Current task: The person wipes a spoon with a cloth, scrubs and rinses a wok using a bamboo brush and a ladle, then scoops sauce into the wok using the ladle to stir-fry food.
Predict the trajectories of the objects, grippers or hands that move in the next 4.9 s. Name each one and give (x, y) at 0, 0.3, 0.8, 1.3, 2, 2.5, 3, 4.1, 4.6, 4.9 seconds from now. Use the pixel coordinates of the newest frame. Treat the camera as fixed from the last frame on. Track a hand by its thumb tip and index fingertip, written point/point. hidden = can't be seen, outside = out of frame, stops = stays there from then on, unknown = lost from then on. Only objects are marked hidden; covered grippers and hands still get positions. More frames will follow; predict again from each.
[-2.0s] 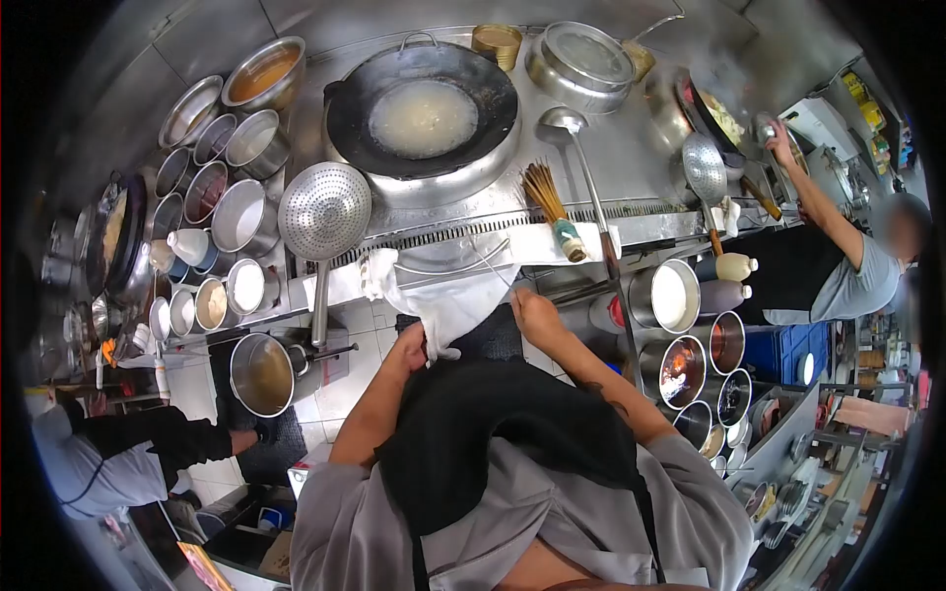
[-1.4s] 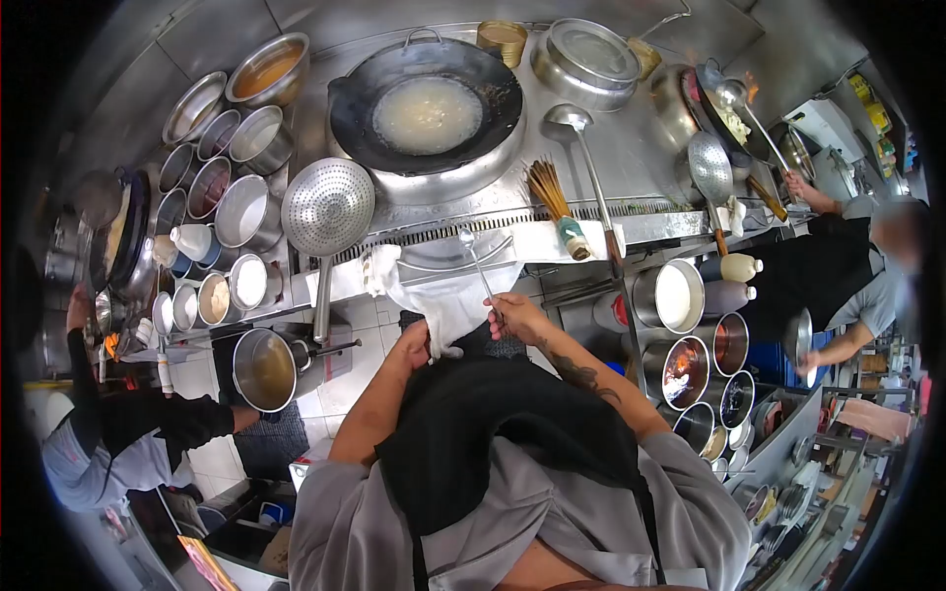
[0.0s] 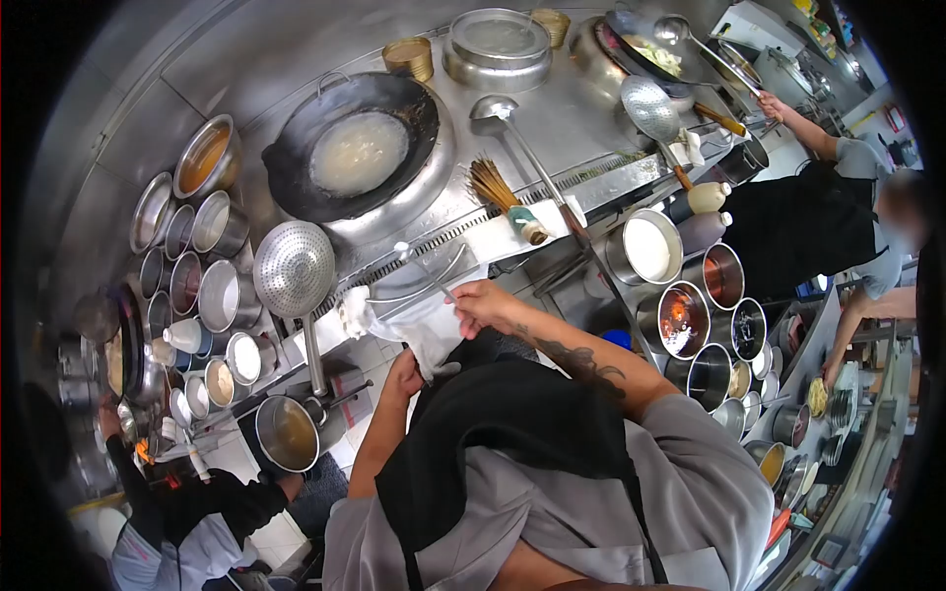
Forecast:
long-handled small metal spoon: (433, 279) (446, 291) hidden hidden (455, 279) (460, 287) (451, 330) (437, 325) (442, 341) (439, 346)
white cloth towel: (426, 325) (433, 323) (437, 322) (435, 323) (439, 321) stops
left hand: (422, 337)/(439, 332) (423, 341)/(440, 337) (422, 342)/(439, 339) (422, 343)/(439, 339) (423, 340)/(438, 338) (421, 334)/(436, 333) (419, 331)/(423, 324) (421, 322)/(429, 320) (427, 329)/(436, 324) (412, 327)/(421, 325)
right hand: (455, 304)/(449, 306) (471, 307)/(471, 307) (476, 311)/(483, 313) (495, 308)/(498, 306) (481, 292)/(479, 288) (486, 307)/(490, 307) (483, 336)/(474, 324) (454, 337)/(453, 348) (445, 345)/(445, 355) (451, 353)/(451, 359)

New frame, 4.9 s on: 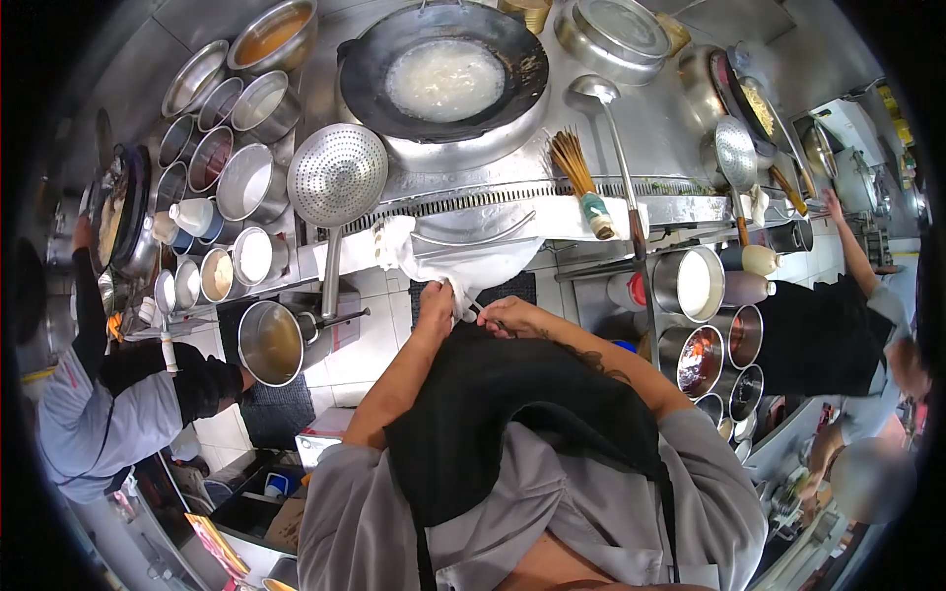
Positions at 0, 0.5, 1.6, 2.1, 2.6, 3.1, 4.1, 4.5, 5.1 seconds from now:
long-handled small metal spoon: (475, 306) (478, 307) (645, 379) (660, 472) (644, 484) (612, 493) hidden hidden hidden
white cloth towel: (473, 270) (467, 263) (498, 272) (498, 272) (498, 272) (498, 272) (498, 272) (498, 272) hidden
left hand: (448, 276)/(458, 276) (452, 285)/(455, 290) (507, 302)/(502, 286) (549, 285)/(559, 250) (548, 276)/(555, 245) (560, 270)/(561, 238) (539, 284)/(549, 267) (511, 358)/(515, 346) (485, 518)/(480, 513)
right hand: (484, 317)/(482, 324) (486, 316)/(485, 324) (635, 396)/(635, 380) (651, 472)/(655, 462) (637, 479)/(641, 473) (606, 491)/(608, 485) (441, 532)/(435, 535) (439, 520)/(433, 521) (442, 518)/(440, 518)

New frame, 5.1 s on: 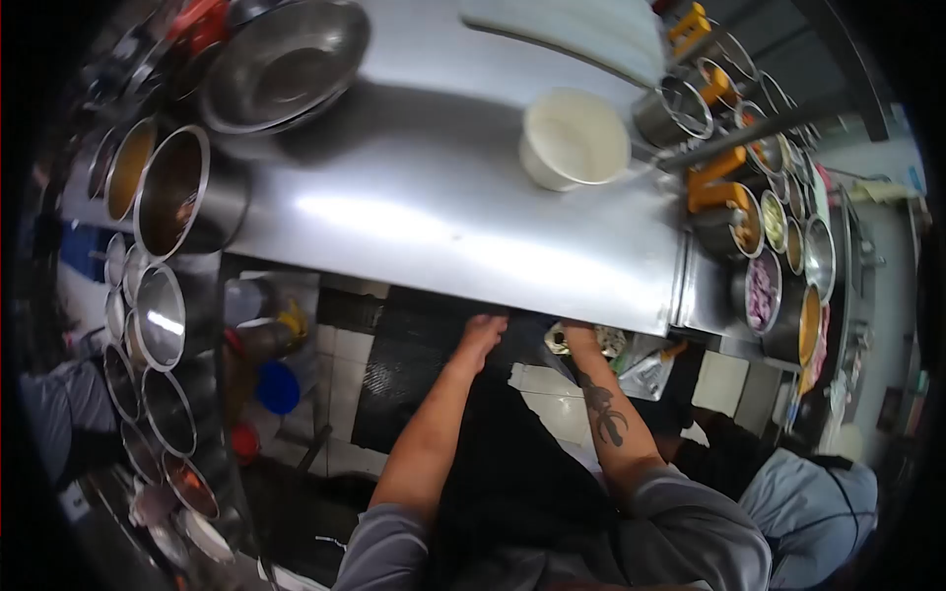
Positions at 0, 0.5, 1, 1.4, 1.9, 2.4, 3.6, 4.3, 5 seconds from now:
long-handled small metal spoon: hidden hidden (556, 337) (475, 396) (430, 494) (399, 517) (363, 552) (337, 567) (339, 580)
white paper napkin: hidden hidden (497, 336) (458, 391) (383, 436) (350, 442) (317, 482) (269, 520) (284, 549)
left hand: (502, 315)/(504, 314) (512, 250)/(522, 246) (481, 313)/(487, 300) (421, 394)/(442, 364) (353, 417)/(359, 413) (320, 437)/(332, 428) (292, 486)/(288, 473) (248, 528)/(245, 515) (265, 558)/(264, 547)
right hand: (561, 320)/(565, 309) (568, 323)/(562, 326) (557, 353)/(553, 344) (493, 417)/(484, 397) (428, 498)/(397, 472) (373, 510)/(373, 508) (344, 551)/(346, 543) (323, 571)/(327, 560) (349, 588)/(347, 579)

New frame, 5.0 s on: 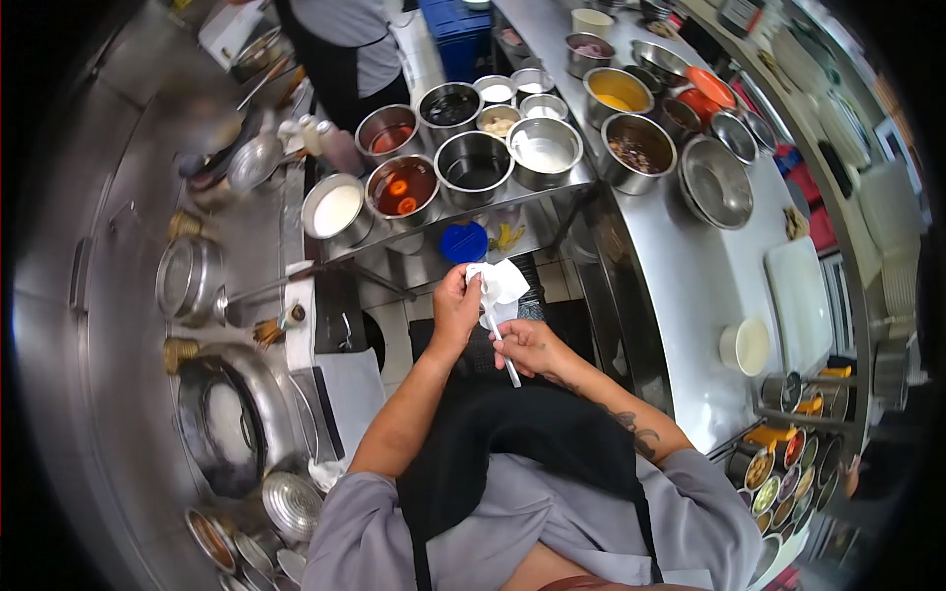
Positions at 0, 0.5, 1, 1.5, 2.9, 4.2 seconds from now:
long-handled small metal spoon: (497, 335) (422, 331) (363, 354) (370, 401) (407, 534) (455, 564)
white paper napkin: (498, 287) (405, 299) (336, 328) (335, 412) (439, 505) (495, 555)
left hand: (475, 271)/(484, 269) (390, 280)/(395, 282) (320, 325)/(323, 320) (323, 425)/(328, 419) (440, 509)/(437, 499) (509, 561)/(511, 565)
right hand: (497, 344)/(492, 342) (421, 332)/(418, 331) (351, 353)/(353, 355) (370, 405)/(370, 405) (420, 530)/(431, 525) (448, 548)/(452, 549)

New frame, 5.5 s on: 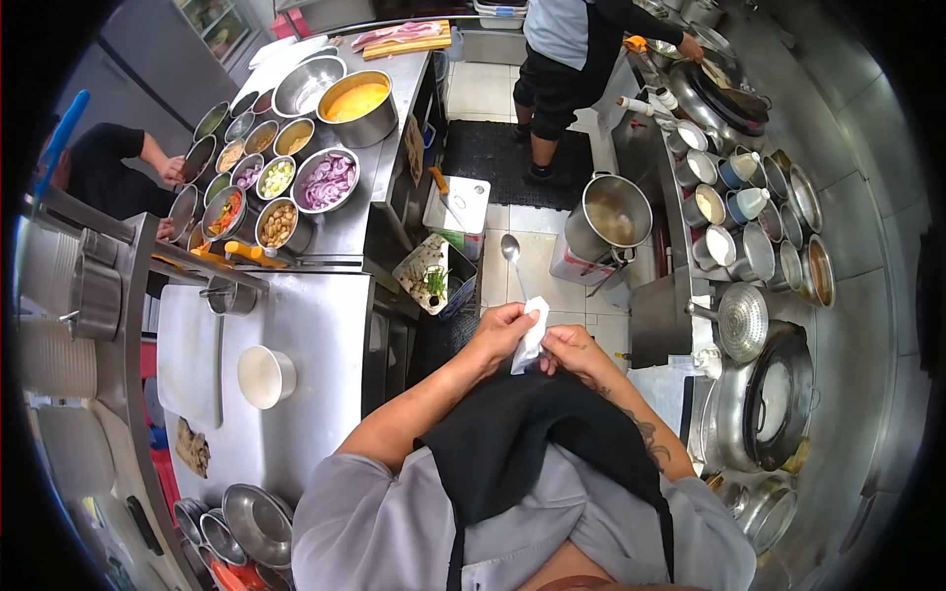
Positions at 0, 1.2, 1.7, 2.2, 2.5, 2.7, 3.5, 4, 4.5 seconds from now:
long-handled small metal spoon: (520, 282) (727, 51) hidden hidden hidden hidden hidden hidden hidden
white paper napkin: (531, 332) (524, 317) (483, 299) (474, 296) (485, 298) (487, 299) (494, 314) (510, 323) (505, 318)
left hand: (536, 312)/(540, 318) (537, 301)/(543, 307) (492, 279)/(501, 286) (480, 274)/(488, 280) (493, 278)/(499, 284) (495, 280)/(502, 286) (502, 294)/(509, 301) (520, 303)/(525, 308) (515, 297)/(521, 304)
right hand: (546, 335)/(539, 345) (723, 76)/(706, 62) unknown

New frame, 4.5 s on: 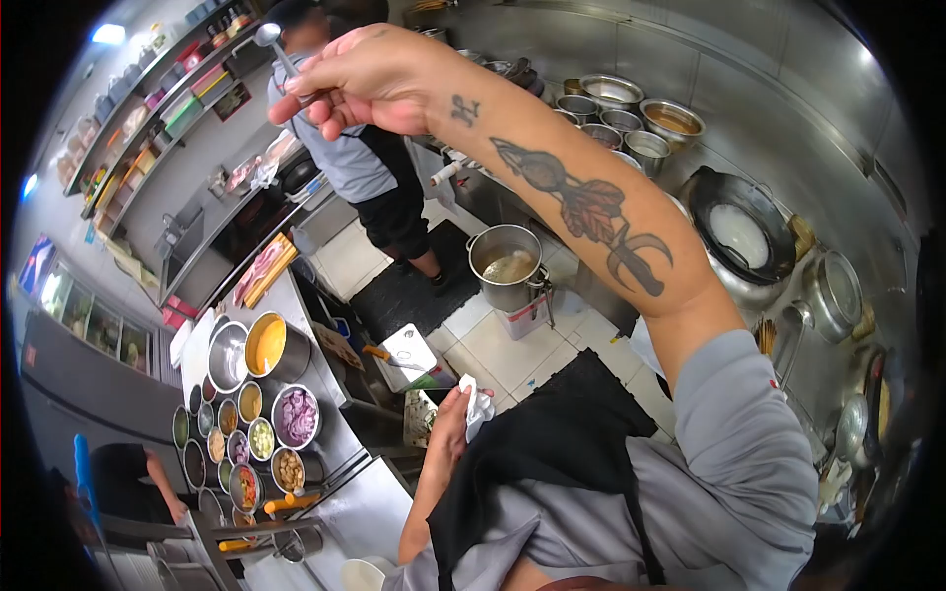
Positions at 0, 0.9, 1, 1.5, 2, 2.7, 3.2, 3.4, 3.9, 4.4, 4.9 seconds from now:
long-handled small metal spoon: (287, 64) (141, 242) (129, 265) (98, 400) (98, 500) (151, 512) (168, 486) (278, 354) hidden hidden hidden
white paper napkin: (476, 405) (453, 423) (453, 424) (458, 429) (469, 427) (493, 412) (504, 407) (500, 405) (500, 382) (532, 388) (498, 360)
left hand: (468, 387)/(478, 387) (441, 408)/(449, 404) (441, 409)/(449, 405) (444, 414)/(451, 410) (455, 413)/(461, 409) (479, 395)/(488, 392) (490, 392)/(497, 388) (486, 390)/(492, 385) (501, 376)/(501, 368) (522, 374)/(527, 376) (479, 364)/(496, 361)
right hand: (289, 85)/(291, 95) (154, 245)/(156, 268) (138, 265)/(142, 289) (77, 388)/(96, 413) (96, 490)/(126, 525) (209, 523)/(240, 541) (255, 501)/(234, 501) (358, 375)/(324, 387) (591, 182)/(585, 176) (544, 167)/(546, 165) (508, 349)/(492, 345)

